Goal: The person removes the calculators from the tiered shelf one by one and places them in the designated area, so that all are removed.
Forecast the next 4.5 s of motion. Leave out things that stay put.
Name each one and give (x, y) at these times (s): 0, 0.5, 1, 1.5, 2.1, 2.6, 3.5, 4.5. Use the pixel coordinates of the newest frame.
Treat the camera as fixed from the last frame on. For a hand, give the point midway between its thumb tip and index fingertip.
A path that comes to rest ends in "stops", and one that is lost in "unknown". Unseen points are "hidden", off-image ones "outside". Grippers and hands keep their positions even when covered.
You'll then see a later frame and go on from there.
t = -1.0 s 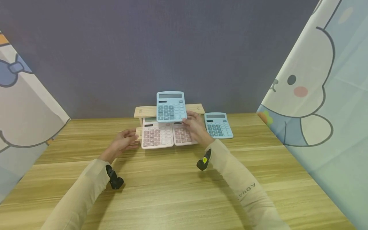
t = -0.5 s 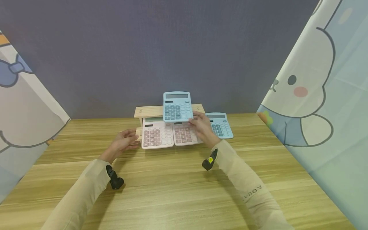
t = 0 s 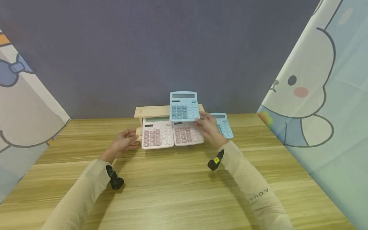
light blue calculator: (185, 107) (192, 107) (199, 108) (204, 109) (213, 110) (221, 110) (227, 117) (235, 121)
right hand: (197, 115) (206, 116) (212, 117) (219, 119) (228, 120) (236, 120) (243, 127) (251, 131)

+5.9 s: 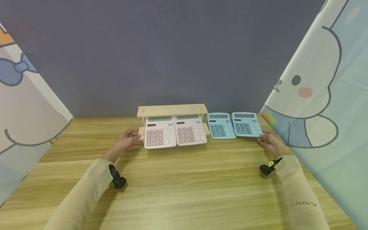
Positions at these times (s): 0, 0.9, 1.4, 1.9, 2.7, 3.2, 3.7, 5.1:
right hand: (264, 134) (264, 135) (263, 135) (262, 135) (261, 134) (262, 134) (262, 135) (256, 131)

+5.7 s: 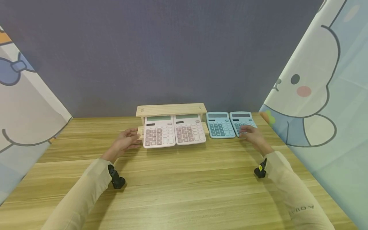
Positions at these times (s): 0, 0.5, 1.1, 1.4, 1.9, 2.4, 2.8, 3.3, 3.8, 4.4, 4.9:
right hand: (242, 132) (231, 136) (218, 140) (213, 141) (207, 141) (204, 138) stops

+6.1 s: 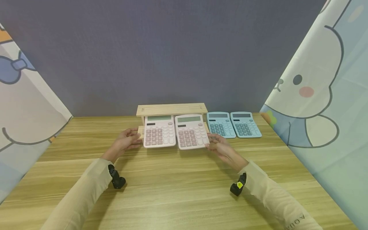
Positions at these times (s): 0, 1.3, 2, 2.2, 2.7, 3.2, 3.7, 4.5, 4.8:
pink calculator: (192, 132) (204, 134) (217, 136) (220, 137) (227, 139) (230, 142) (229, 145) stops
right hand: (207, 142) (221, 145) (233, 147) (236, 148) (244, 150) (247, 153) stops

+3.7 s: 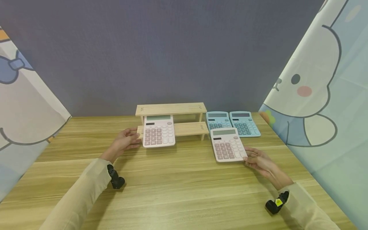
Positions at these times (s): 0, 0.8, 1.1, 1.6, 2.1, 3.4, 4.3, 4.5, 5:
right hand: (247, 156) (246, 155) (247, 155) (246, 157) (245, 158) (248, 158) (231, 144) (220, 145) (204, 146)

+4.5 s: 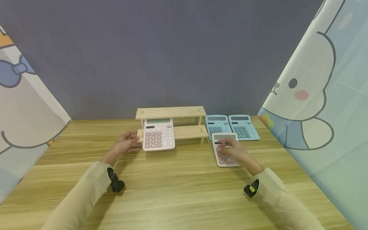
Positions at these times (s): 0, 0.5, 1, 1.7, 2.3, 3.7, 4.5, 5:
right hand: (220, 148) (204, 149) (187, 147) (174, 144) (172, 144) (172, 145) (173, 147) (174, 148)

